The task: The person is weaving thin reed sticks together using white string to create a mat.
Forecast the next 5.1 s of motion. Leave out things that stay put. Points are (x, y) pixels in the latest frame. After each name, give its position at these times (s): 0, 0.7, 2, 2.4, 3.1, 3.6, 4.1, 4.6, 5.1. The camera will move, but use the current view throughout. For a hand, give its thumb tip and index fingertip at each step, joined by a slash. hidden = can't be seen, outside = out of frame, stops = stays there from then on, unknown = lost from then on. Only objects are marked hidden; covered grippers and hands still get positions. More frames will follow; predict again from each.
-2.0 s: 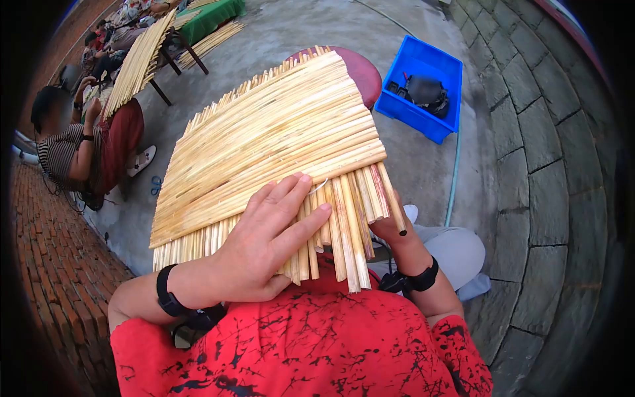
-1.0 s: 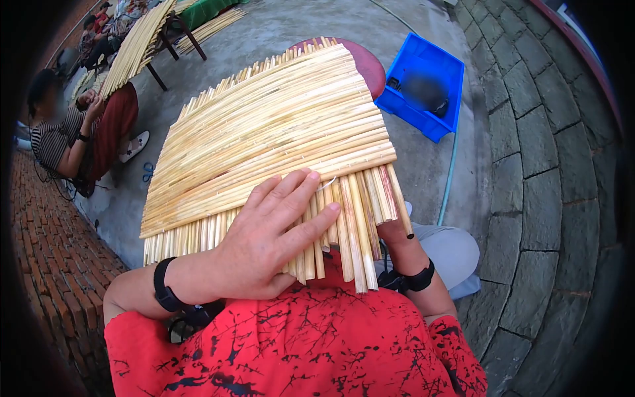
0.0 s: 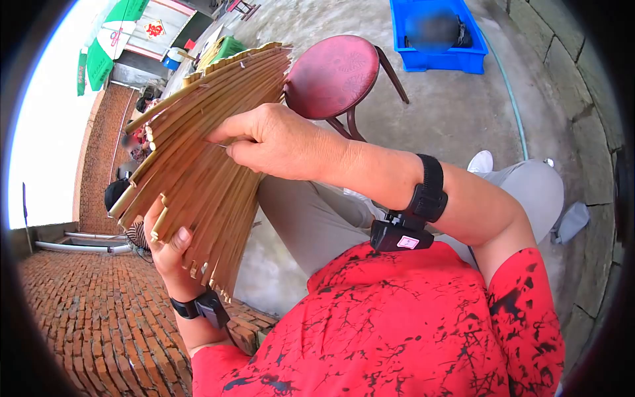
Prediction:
reed stick mat: (203, 164) (194, 161) (275, 163) (298, 174) (296, 181) stops
white string: hidden hidden (299, 182) (358, 188) (363, 194) (361, 194) (352, 198) stops
left hand: (186, 231)/(168, 188) (169, 218)/(158, 177) (309, 260)/(290, 194) (336, 267)/(342, 212) (340, 275)/(337, 219) (341, 278)/(340, 221) (344, 276)/(345, 219) stops
right hand: (239, 147)/(219, 141) (225, 143)/(213, 139) (342, 180)/(326, 178) (390, 190)/(378, 188) (397, 183)/(384, 179) (396, 185)/(383, 179) (378, 198)/(376, 175) (380, 199)/(378, 177) (382, 201)/(373, 188)

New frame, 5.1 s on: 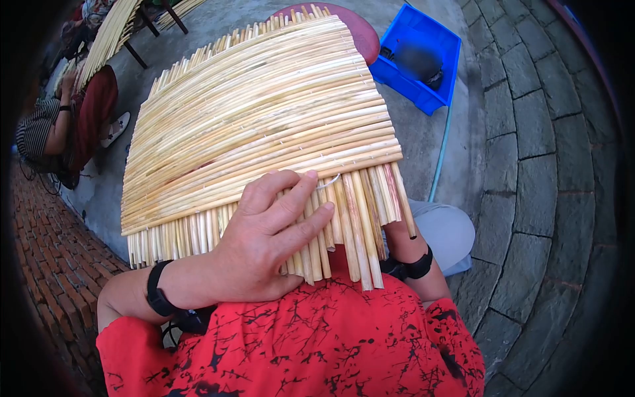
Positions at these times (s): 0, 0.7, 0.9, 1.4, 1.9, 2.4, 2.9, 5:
reed stick mat: (268, 133) (277, 130) (302, 114) (184, 32) (177, 22) (160, 26) (167, 21) hidden
white string: (330, 182) (325, 177) (294, 144) hidden hidden hidden hidden hidden
left hand: (290, 271)/(330, 209) (288, 269)/(330, 205) (279, 266)/(300, 177) (97, 202)/(102, 67) (44, 140)/(89, 30) (39, 103)/(87, 16) unknown
right hand: (379, 201)/(364, 181) (374, 194)/(365, 162) (342, 154)/(340, 127) (265, 24)/(247, 14) outside (243, 3)/(238, 17) (228, 20)/(225, 33) outside

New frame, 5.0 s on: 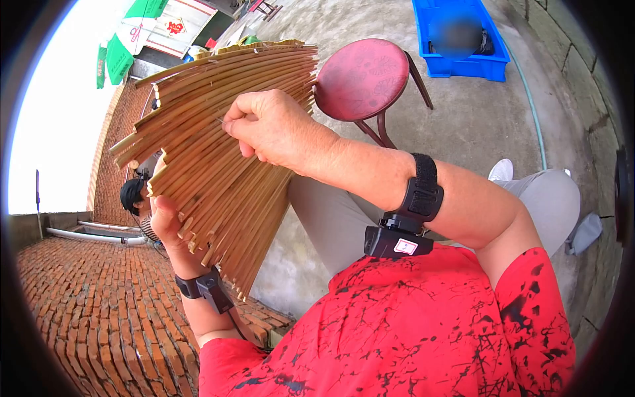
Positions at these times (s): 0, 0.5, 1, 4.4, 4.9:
reed stick mat: hidden hidden (221, 158) (324, 182) (322, 179)
metal sewing needle: (218, 120) (223, 122) (235, 123) hidden hidden
right hand: (227, 126)/(230, 134) (240, 129)/(241, 140) (244, 126)/(246, 133) unknown

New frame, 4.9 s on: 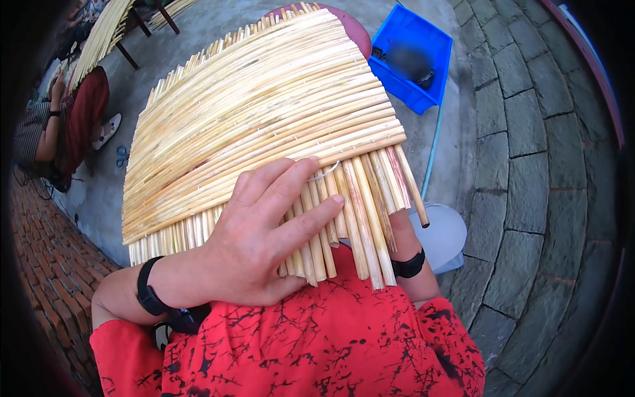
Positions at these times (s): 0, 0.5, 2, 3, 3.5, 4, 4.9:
reed stick mat: (270, 129) (270, 132) (261, 136) (278, 107) (279, 85) stops
white string: hidden hidden (333, 174) (347, 156) (309, 152) stops
left hand: (299, 270)/(337, 202) (300, 270)/(341, 204) (290, 271)/(336, 212) (275, 231)/(346, 191) (259, 182)/(307, 170) (265, 176)/(309, 166) (273, 189)/(316, 157)

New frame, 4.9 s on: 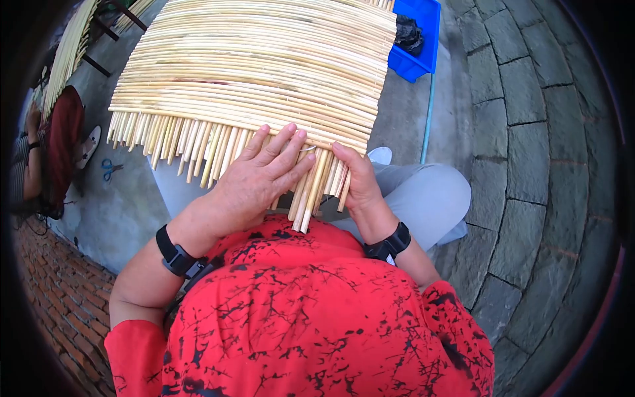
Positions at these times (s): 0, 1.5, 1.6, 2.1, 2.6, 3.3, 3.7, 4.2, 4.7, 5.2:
reed stick mat: (260, 79) (260, 80) (260, 80) (262, 77) (260, 78) (258, 77) (249, 71) (239, 79) (226, 95) (224, 96)
white string: (309, 149) hidden hidden hidden hidden hidden hidden (292, 154) (290, 158) (289, 162)
left hand: (269, 194)/(314, 155) (270, 203)/(317, 156) (270, 201)/(317, 155) (271, 198)/(315, 155) (270, 204)/(314, 155) (270, 203)/(315, 155) (267, 196)/(309, 153) (252, 199)/(298, 162) (249, 198)/(295, 168) (249, 197)/(293, 171)
right hand: (335, 145)/(320, 128) (337, 144)/(324, 126) (338, 142)/(324, 126) (337, 140)/(322, 126) (336, 144)/(321, 125) (336, 145)/(318, 124) (334, 139)/(317, 121) (317, 152)/(319, 141) (296, 154)/(300, 150) (304, 157)/(306, 147)

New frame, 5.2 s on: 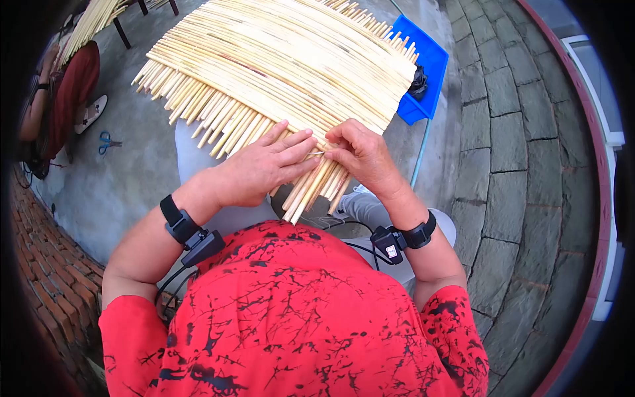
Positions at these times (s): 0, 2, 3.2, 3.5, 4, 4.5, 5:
reed stick mat: (278, 79) (305, 82) (296, 73) (305, 75) (303, 73) (296, 74) (290, 77)
white string: (317, 153) (478, 161) (367, 94) (416, 141) (438, 154) (429, 135) (430, 102)
metal sewing needle: hidden hidden (416, 37) (435, 77) hidden hidden hidden
left hand: (268, 180)/(320, 160) (345, 97)/(335, 117) (322, 154)/(332, 136) (332, 113)/(325, 118) (329, 96)/(330, 103) (297, 151)/(307, 128) (304, 145)/(302, 137)

